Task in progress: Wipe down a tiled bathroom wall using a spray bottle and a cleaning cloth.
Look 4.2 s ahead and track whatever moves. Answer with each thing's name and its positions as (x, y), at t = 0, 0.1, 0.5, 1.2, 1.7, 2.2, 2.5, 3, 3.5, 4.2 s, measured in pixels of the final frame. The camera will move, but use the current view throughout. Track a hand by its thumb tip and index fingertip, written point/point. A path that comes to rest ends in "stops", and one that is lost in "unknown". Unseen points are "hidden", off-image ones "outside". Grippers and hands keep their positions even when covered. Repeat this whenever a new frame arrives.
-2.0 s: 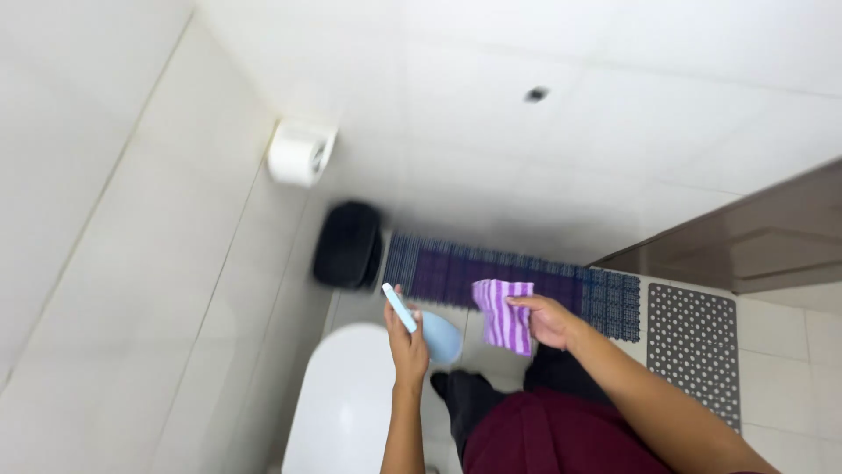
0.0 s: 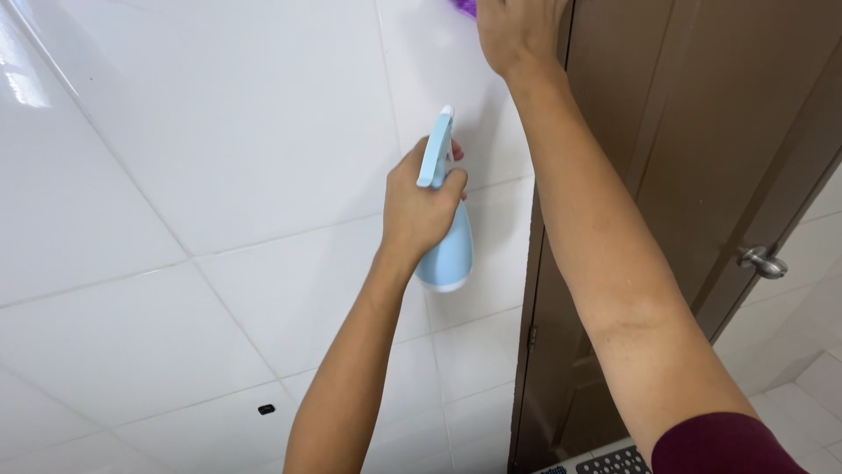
light blue spray bottle: (445, 226) (445, 235) (446, 235) (449, 246) (462, 270) (484, 362) (448, 204) (416, 233) (392, 237) (383, 250)
purple striped cloth: hidden (473, 3) (532, 5) (538, 130) (560, 254) (592, 301) (567, 261) (568, 0) (543, 41) (511, 95)
left hand: (456, 174)/(460, 157) (455, 183)/(460, 165) (450, 189)/(462, 164) (451, 201)/(464, 175) (468, 223)/(486, 197) (483, 311)/(507, 282) (442, 137)/(452, 122) (414, 174)/(424, 157) (392, 190)/(405, 166) (379, 198)/(396, 178)

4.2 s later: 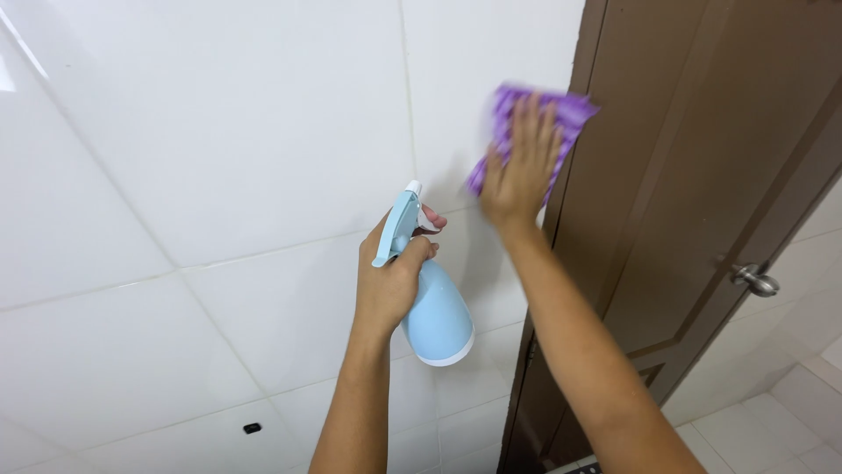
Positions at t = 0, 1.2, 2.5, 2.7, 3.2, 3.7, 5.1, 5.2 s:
light blue spray bottle: (433, 298) (427, 314) (420, 314) (417, 316) (415, 322) (433, 331) (423, 341) (424, 337)
purple striped cloth: (531, 138) (556, 70) (449, 52) (497, 135) (515, 149) (571, 125) (511, 90) (506, 87)
left hand: (423, 247)/(436, 225) (420, 263)/(433, 242) (407, 266)/(418, 245) (399, 263)/(412, 241) (400, 273)/(415, 240) (422, 288)/(440, 254) (410, 302)/(420, 263) (412, 300)/(422, 261)
right hand: (494, 144)/(520, 100) (530, 77)/(550, 38) (416, 53)/(434, 5) (458, 136)/(479, 92) (472, 153)/(489, 108) (518, 130)/(545, 91) unknown

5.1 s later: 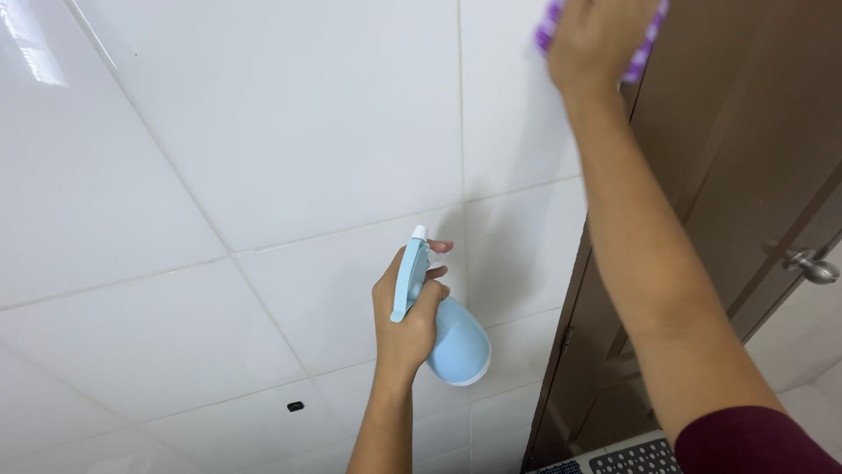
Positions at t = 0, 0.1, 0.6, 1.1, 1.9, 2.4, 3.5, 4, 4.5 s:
light blue spray bottle: (451, 329) (452, 326) (452, 331) (495, 330) (466, 345) (459, 354) (460, 298) (455, 310) (453, 320)
purple striped cloth: (530, 52) (524, 50) (482, 98) (557, 177) (553, 172) (632, 118) (552, 71) (508, 45) (469, 16)
left hand: (435, 291)/(443, 249) (438, 289)/(445, 248) (438, 292)/(447, 251) (488, 270)/(494, 241) (455, 289)/(457, 271) (447, 305)/(458, 274) (442, 239)/(446, 209) (435, 256)/(438, 221) (432, 269)/(438, 230)

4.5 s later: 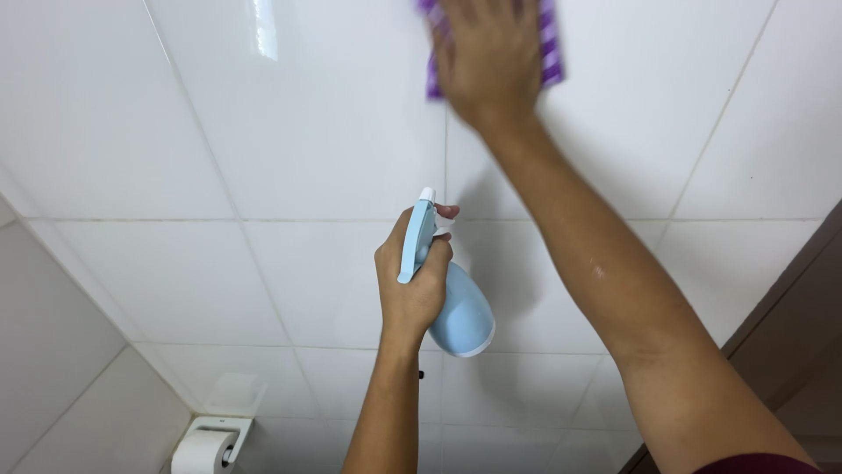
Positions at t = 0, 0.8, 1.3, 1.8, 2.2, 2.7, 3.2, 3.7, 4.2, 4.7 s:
light blue spray bottle: (455, 298) (450, 322) (452, 313) (464, 316) (483, 327) (508, 365) (539, 396) (534, 361) (511, 332) (492, 318)
purple striped cloth: (491, 29) (675, 97) (671, 112) (709, 140) (625, 191) (589, 301) (571, 332) (635, 289) (542, 126) (742, 74)
left hand: (440, 249)/(449, 217) (434, 272)/(445, 233) (439, 273)/(447, 232) (451, 277)/(462, 236) (472, 287)/(490, 248) (514, 329)/(535, 302) (570, 346)/(580, 327) (547, 323)/(563, 297) (511, 296)/(527, 269) (487, 284)/(499, 256)
right hand: (437, 27)/outside (626, 92)/(664, 44) (626, 105)/(667, 61) (683, 120)/(728, 93) (610, 202)/(621, 171) (622, 273)/(586, 257) (596, 344)/(592, 321) (648, 302)/(621, 276) (536, 137)/(571, 102) (706, 64)/(767, 36)

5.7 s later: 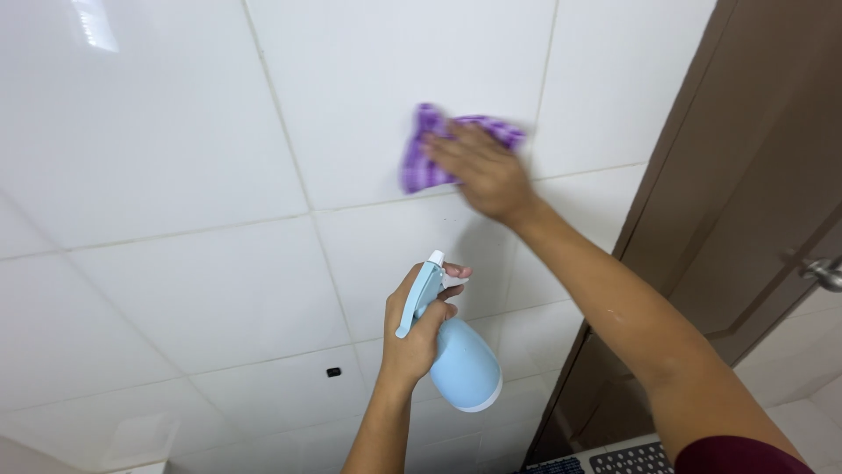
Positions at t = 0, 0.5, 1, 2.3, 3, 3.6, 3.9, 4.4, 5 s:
light blue spray bottle: (457, 352) (440, 341) (436, 336) (452, 357) (437, 371) (423, 282) (415, 276) (409, 336) (405, 355)
purple striped cloth: (454, 147) (410, 163) (443, 178) (584, 164) (593, 236) (608, 199) (458, 202) (457, 282) (474, 320)
left hand: (444, 310)/(459, 275) (420, 307)/(429, 266) (420, 302)/(427, 261) (438, 317)/(452, 278) (421, 331)/(435, 294) (419, 225)/(429, 199) (403, 217)/(409, 192) (398, 293)/(404, 265) (392, 311)/(396, 279)
right hand: (458, 156)/(429, 139) (412, 172)/(389, 149) (448, 191)/(424, 172) (546, 165)/(602, 142) (571, 230)/(615, 220) (578, 186)/(625, 171) (428, 224)/(429, 191) (431, 308)/(429, 277) (468, 333)/(464, 310)

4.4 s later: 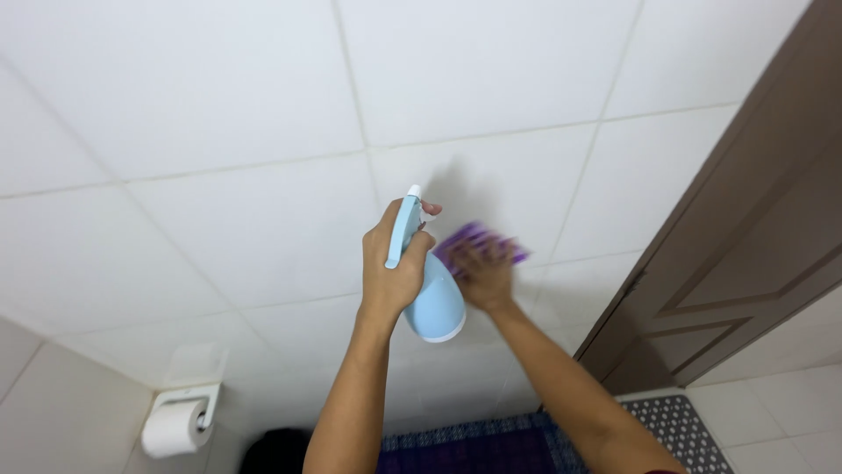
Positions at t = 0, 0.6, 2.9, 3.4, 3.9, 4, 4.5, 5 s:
light blue spray bottle: (430, 286) (425, 303) (315, 263) (296, 186) (289, 199) (294, 199) (289, 207) (280, 225)
purple striped cloth: (479, 250) (493, 287) (510, 56) outside outside outside outside outside
left hand: (424, 242)/(432, 215) (416, 257)/(423, 226) (297, 209)/(313, 177) (277, 111)/(293, 97) (268, 140)/(278, 114) (260, 139)/(269, 112) (257, 151)/(263, 122) (258, 173)/(264, 145)
right hand: (449, 273)/(451, 242) (485, 299)/(484, 276) (464, 118)/(496, 42) (348, 63)/outside outside outside (242, 76)/(165, 18) outside

